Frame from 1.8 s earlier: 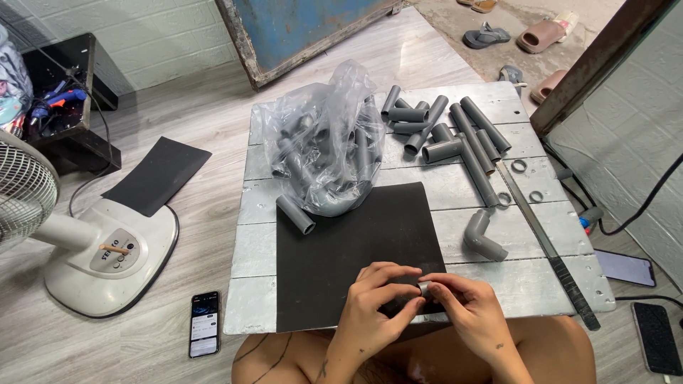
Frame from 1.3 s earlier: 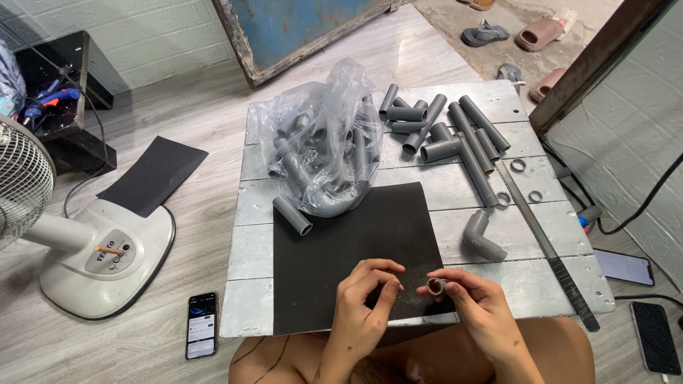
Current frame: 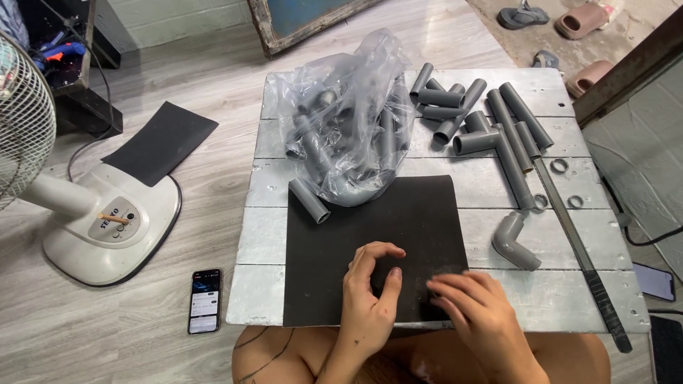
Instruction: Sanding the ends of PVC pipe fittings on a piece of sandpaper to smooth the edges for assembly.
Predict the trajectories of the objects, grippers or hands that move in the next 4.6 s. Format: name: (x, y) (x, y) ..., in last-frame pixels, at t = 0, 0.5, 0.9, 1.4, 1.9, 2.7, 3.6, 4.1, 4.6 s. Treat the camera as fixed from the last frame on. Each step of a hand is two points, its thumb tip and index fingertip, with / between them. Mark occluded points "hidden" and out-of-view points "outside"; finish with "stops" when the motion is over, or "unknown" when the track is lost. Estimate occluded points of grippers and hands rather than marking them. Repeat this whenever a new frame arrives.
short grey PVC pipe piece: (433, 290) (429, 271) (430, 276) (453, 275) (474, 295) (497, 303) (500, 299) stops
left hand: (396, 275)/(402, 257) (394, 277)/(399, 257) (391, 275)/(397, 255) (352, 272)/(371, 258) (337, 270)/(342, 257) (381, 271)/(391, 242) (385, 274)/(391, 248) (390, 268)/(397, 255) (384, 277)/(395, 262)
right hand: (439, 304)/(432, 286) (435, 280)/(427, 262) (436, 289)/(428, 270) (453, 286)/(453, 268) (470, 307)/(470, 288) (502, 322)/(497, 301) (427, 298)/(420, 285) (498, 314)/(498, 294) (423, 330)/(455, 326)

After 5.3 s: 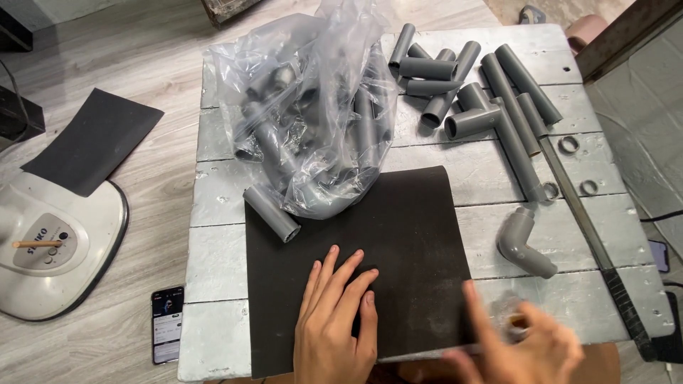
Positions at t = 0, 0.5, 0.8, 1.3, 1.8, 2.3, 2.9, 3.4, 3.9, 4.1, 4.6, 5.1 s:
short grey PVC pipe piece: (512, 323) (509, 321) (483, 331) (466, 339) (452, 365) (447, 342) (444, 308) (445, 305) (428, 291) (421, 284) (500, 339) (572, 348)
left hand: (369, 300)/(375, 280) (363, 311)/(373, 294) (364, 315)/(373, 299) (380, 336)/(386, 322) outside/(441, 383) (412, 355)/(416, 355) (396, 315)/(398, 287) (396, 311)/(398, 284) (399, 312)/(401, 286) (396, 311)/(398, 283) (401, 312)/(402, 284) outside/(501, 305)
right hand: (432, 358)/(453, 292) (522, 341)/(496, 282) (503, 335)/(470, 288) (499, 349)/(464, 321) (457, 358)/(434, 342) (446, 353)/(439, 331) (446, 323)/(435, 301) (459, 330)/(438, 302) (480, 333)/(470, 306) (423, 301)/(405, 282) (503, 361)/(499, 331) (584, 370)/(586, 337)

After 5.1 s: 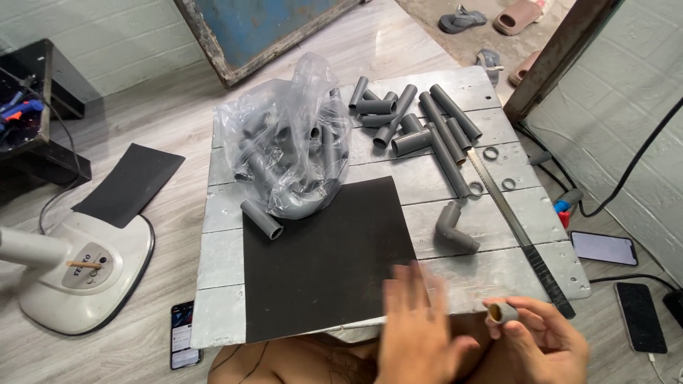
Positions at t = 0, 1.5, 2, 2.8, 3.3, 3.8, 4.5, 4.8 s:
short grey PVC pipe piece: (502, 313) (453, 343) (414, 313) (365, 284) (421, 309) (410, 320) (401, 311) (388, 276)
left hand: (475, 341)/(439, 277) (452, 368)/(453, 364) (370, 320)/(375, 314) (340, 286)/(332, 259) (342, 290)/(340, 263) (396, 331)/(397, 319) (362, 310)/(370, 300) (357, 291)/(357, 265)
right hand: (510, 330)/(512, 304) (453, 357)/(461, 336) (418, 331)/(421, 307) (368, 294)/(354, 274) (428, 313)/(419, 300) (424, 322)/(411, 308) (410, 310)/(404, 295) (393, 291)/(389, 270)

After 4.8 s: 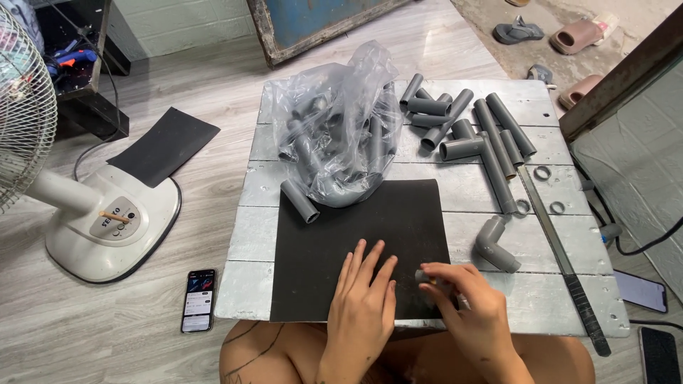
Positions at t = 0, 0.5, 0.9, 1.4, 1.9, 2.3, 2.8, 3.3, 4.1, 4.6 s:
short grey PVC pipe piece: (424, 276) hidden hidden hidden hidden hidden hidden (437, 294) (441, 318) (442, 323)
left hand: (390, 287)/(393, 261) (381, 286)/(382, 253) (381, 288)/(382, 250) (378, 289)/(382, 251) (381, 291)/(386, 252) (384, 289)/(388, 251) (387, 293)/(390, 253) (386, 290)/(393, 255) (431, 332)/(435, 310) (431, 334)/(437, 314)
right hand: (427, 292)/(426, 270) (452, 306)/(433, 282) (403, 296)/(394, 276) (437, 290)/(427, 271) (436, 319)/(431, 298) (448, 317)/(443, 298) (428, 326)/(420, 304) (435, 312)/(443, 277) (456, 333)/(463, 306) (442, 339)/(447, 313)

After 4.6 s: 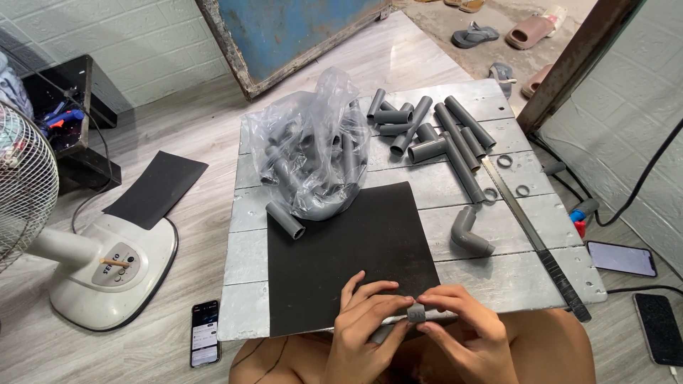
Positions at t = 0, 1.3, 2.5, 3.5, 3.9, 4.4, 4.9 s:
short grey PVC pipe piece: (416, 314) (416, 327) (412, 323) (387, 282) hidden hidden hidden
left hand: (409, 325)/(410, 305) (403, 338)/(406, 321) (406, 339)/(404, 313) (379, 301)/(376, 265) (366, 292)/(363, 259) (363, 292)/(359, 261) (362, 293)/(357, 261)
right hand: (420, 329)/(422, 304) (419, 342)/(419, 325) (447, 325)/(441, 318) (423, 312)/(416, 285) (395, 315)/(382, 278) (391, 300)/(374, 277) (390, 300)/(373, 278)

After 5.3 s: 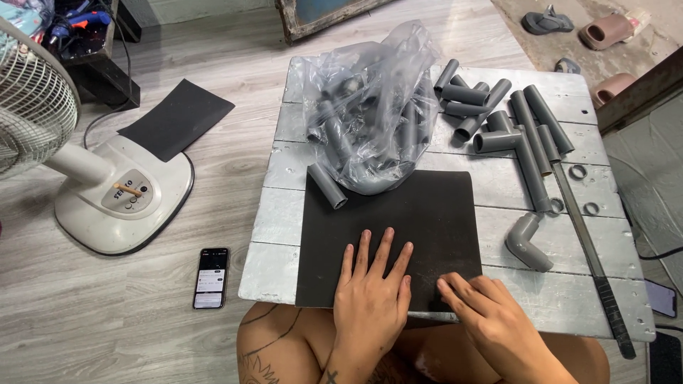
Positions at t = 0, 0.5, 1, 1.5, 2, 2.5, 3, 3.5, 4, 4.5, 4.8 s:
short grey PVC pipe piece: hidden hidden hidden hidden (471, 305) (466, 304) (451, 299) (455, 284) (471, 302) (451, 301) (464, 309)
right hand: (460, 312)/(440, 282) (455, 305)/(438, 276) (476, 325)/(468, 297) (475, 306)/(472, 282) (471, 317)/(470, 298) (467, 317)/(466, 299) (448, 309)/(448, 294) (449, 291)/(452, 277) (465, 309)/(469, 295) (443, 309)/(447, 293) (459, 317)/(462, 301)

